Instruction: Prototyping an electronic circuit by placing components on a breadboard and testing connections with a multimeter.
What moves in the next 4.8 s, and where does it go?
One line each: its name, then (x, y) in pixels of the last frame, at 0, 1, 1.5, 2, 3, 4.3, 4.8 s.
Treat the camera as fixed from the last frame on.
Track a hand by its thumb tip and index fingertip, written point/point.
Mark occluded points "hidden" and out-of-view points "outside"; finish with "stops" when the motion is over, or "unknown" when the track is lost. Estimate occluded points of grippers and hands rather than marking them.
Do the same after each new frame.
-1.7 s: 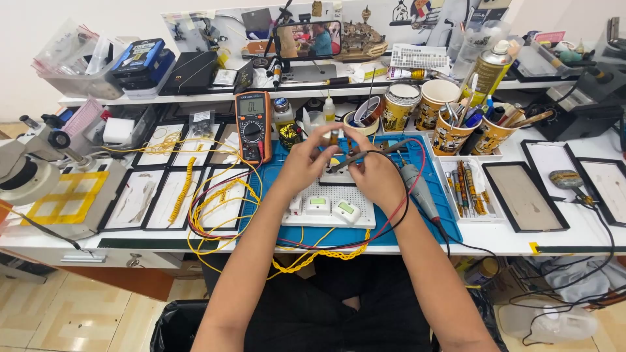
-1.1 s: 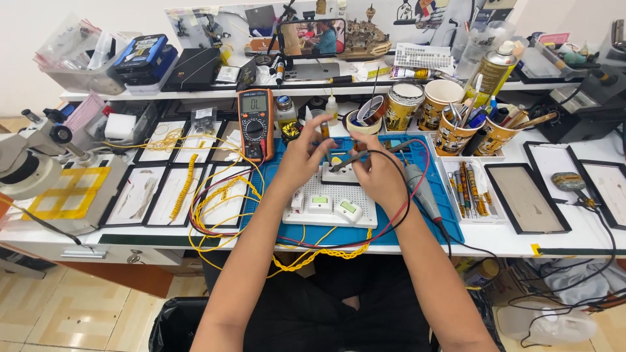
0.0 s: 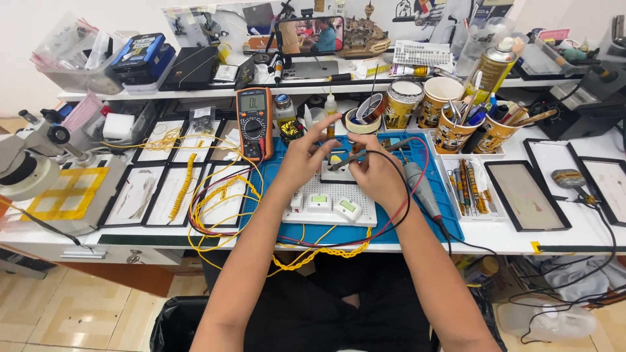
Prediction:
orange-banded precision screwdriver: (330, 136) (329, 140) (327, 137) (317, 132) (318, 132) (319, 132) (334, 142)
black multimeter probe: (344, 162) (325, 179) stops
left hand: (334, 144)/(338, 114) (334, 144)/(337, 121) (332, 142)/(335, 120) (322, 136)/(320, 115) (325, 134)/(321, 114) (325, 136)/(325, 116) (342, 149)/(347, 125)
right hand: (353, 156)/(352, 137) (356, 152)/(357, 125) (357, 151)/(360, 134) (349, 157)/(346, 137) (361, 150)/(359, 130) (352, 155)/(347, 141) (355, 152)/(354, 133)

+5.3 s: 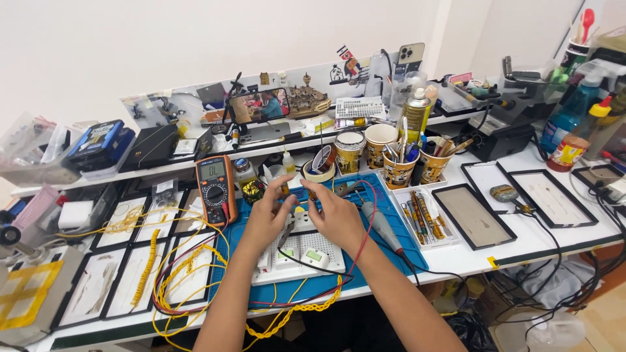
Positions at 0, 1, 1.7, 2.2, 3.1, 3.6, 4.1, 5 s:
orange-banded precision screwdriver: (287, 193) (278, 182) (283, 192) (293, 191) (287, 195) (286, 192) (292, 195) (286, 191)
left hand: (292, 198)/(293, 176) (278, 174)/(284, 162) (289, 190)/(290, 174) (298, 196)/(300, 171) (293, 196)/(295, 176) (291, 194)/(292, 174) (296, 199)/(297, 182) (291, 194)/(290, 174)

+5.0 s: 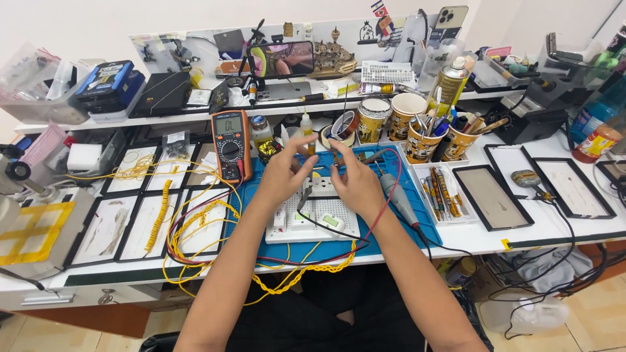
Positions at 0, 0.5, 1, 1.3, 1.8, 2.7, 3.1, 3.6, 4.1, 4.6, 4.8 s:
orange-banded precision screwdriver: (335, 156) (338, 160) (330, 164) (334, 163) (328, 162) (334, 161) (338, 160) (340, 157) (350, 155) (329, 157) (318, 151)
left hand: (314, 158)/(314, 137) (318, 159)/(320, 143) (316, 157)/(319, 140) (304, 147)/(300, 131) (305, 150)/(299, 131) (304, 151)/(300, 128) (306, 152)/(304, 128) (304, 153)/(299, 130) (317, 162)/(321, 142) (313, 158)/(314, 139) (306, 152)/(306, 136)
right hand: (336, 169)/(331, 143) (336, 166)/(331, 147) (330, 171)/(322, 151) (332, 171)/(327, 153) (328, 175)/(320, 148) (332, 169)/(327, 150) (337, 166)/(332, 147) (338, 165)/(335, 145) (345, 157)/(352, 140) (325, 164)/(325, 144) (318, 162)/(310, 138)

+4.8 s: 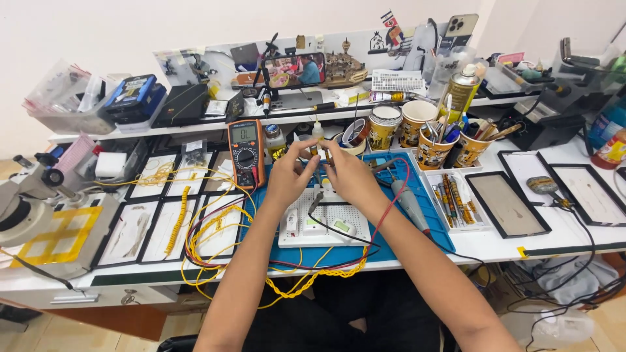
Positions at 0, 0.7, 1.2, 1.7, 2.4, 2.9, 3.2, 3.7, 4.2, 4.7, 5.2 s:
left hand: (316, 157)/(316, 142) (319, 161)/(319, 143) (317, 161)/(315, 140) (314, 158)/(312, 137) (319, 161)/(317, 136) (319, 162)/(316, 136) (317, 159)/(312, 135) (322, 164)/(317, 133) (323, 160)/(316, 133) (325, 162)/(322, 138) (330, 166)/(325, 139)
right hand: (328, 167)/(320, 144) (328, 170)/(323, 149) (329, 172)/(326, 144) (326, 169)/(321, 153) (329, 171)/(325, 149) (335, 169)/(330, 146) (335, 168)/(331, 148) (329, 171)/(324, 153) (329, 171)/(323, 149) (339, 166)/(336, 145) (333, 168)/(330, 150)

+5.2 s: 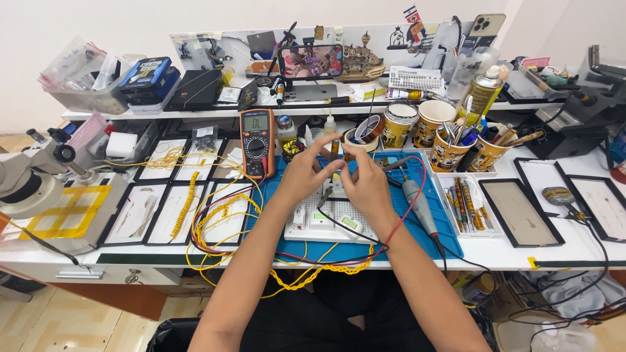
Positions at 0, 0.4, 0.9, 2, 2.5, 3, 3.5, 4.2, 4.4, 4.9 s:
left hand: (342, 162)/(339, 135) (336, 161)/(338, 135) (332, 159)/(328, 129) (335, 161)/(333, 131) (330, 157)/(328, 130) (332, 159)/(330, 131) stops

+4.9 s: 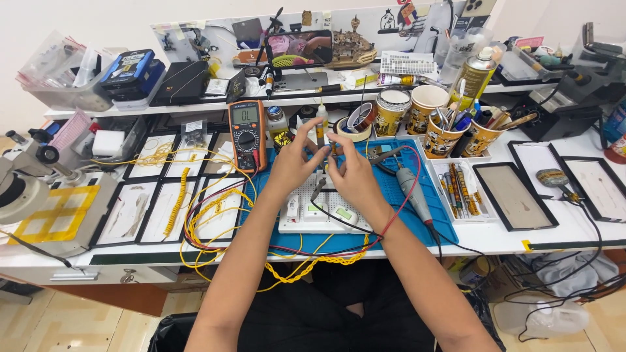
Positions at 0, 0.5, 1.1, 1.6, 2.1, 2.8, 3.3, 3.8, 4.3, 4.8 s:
orange-banded precision screwdriver: (333, 151) (335, 149) (338, 149) (341, 147) (345, 148) (341, 148) (343, 146) (345, 144) (334, 151) (342, 144)
right hand: (333, 161)/(329, 135) (333, 160)/(331, 132) (336, 159)/(334, 133) (340, 157)/(338, 130) (345, 153)/(343, 138) (339, 155)/(337, 138) (339, 159)/(342, 128) (339, 158)/(346, 125) (332, 158)/(327, 138) (339, 158)/(340, 128)

